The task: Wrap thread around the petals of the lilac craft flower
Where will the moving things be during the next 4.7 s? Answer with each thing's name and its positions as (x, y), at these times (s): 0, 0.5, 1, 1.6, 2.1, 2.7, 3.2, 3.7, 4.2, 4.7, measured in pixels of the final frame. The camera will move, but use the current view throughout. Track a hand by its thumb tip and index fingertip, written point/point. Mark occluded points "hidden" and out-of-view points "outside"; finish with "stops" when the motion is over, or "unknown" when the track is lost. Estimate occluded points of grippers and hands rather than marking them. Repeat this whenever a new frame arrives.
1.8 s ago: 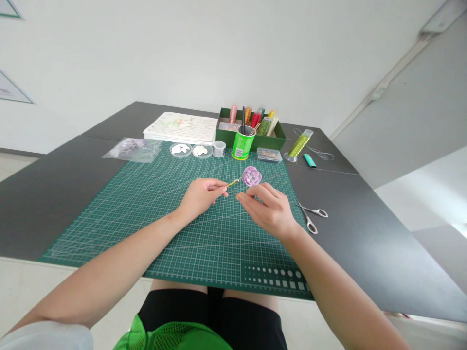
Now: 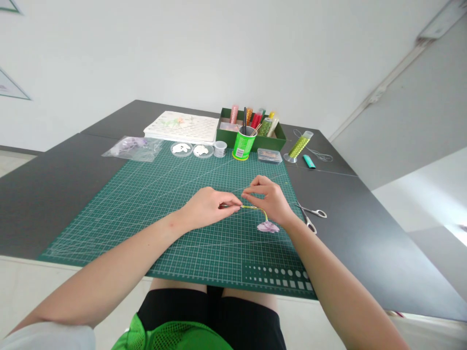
lilac craft flower with green stem: (267, 226) (255, 173) (252, 172) (238, 191) (256, 220) (266, 224) (256, 174) (240, 159) (242, 160) (245, 163)
left hand: (238, 208)/(243, 207) (231, 184)/(235, 182) (230, 185)/(232, 185) (231, 195)/(232, 197) (233, 204)/(234, 207) (238, 208)/(241, 209) (234, 188)/(238, 185) (225, 179)/(227, 176) (230, 182)/(232, 179) (230, 184)/(233, 180)
right hand: (243, 193)/(242, 195) (242, 193)/(239, 197) (243, 195)/(240, 200) (242, 196)/(242, 203) (243, 194)/(243, 202) (242, 193)/(241, 196) (242, 191)/(240, 194) (253, 190)/(246, 195) (238, 191)/(236, 188) (246, 188)/(241, 190)

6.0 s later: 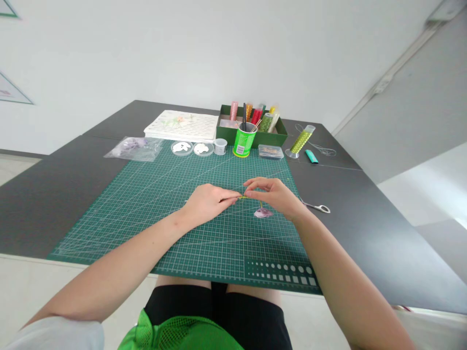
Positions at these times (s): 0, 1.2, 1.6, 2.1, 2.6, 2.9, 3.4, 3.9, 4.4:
lilac craft flower with green stem: (262, 212) (264, 216) (266, 200) (258, 178) (254, 171) (256, 173) (260, 182) stops
left hand: (236, 199)/(242, 198) (238, 198)/(244, 197) (237, 192)/(242, 189) (240, 191)/(241, 187) (238, 188)/(241, 186) (238, 189)/(241, 185) stops
right hand: (245, 193)/(245, 197) (246, 194)/(247, 197) (251, 183)/(248, 188) (244, 188)/(244, 182) (246, 184)/(242, 183) (244, 183)/(242, 182) (240, 185)/(239, 185) stops

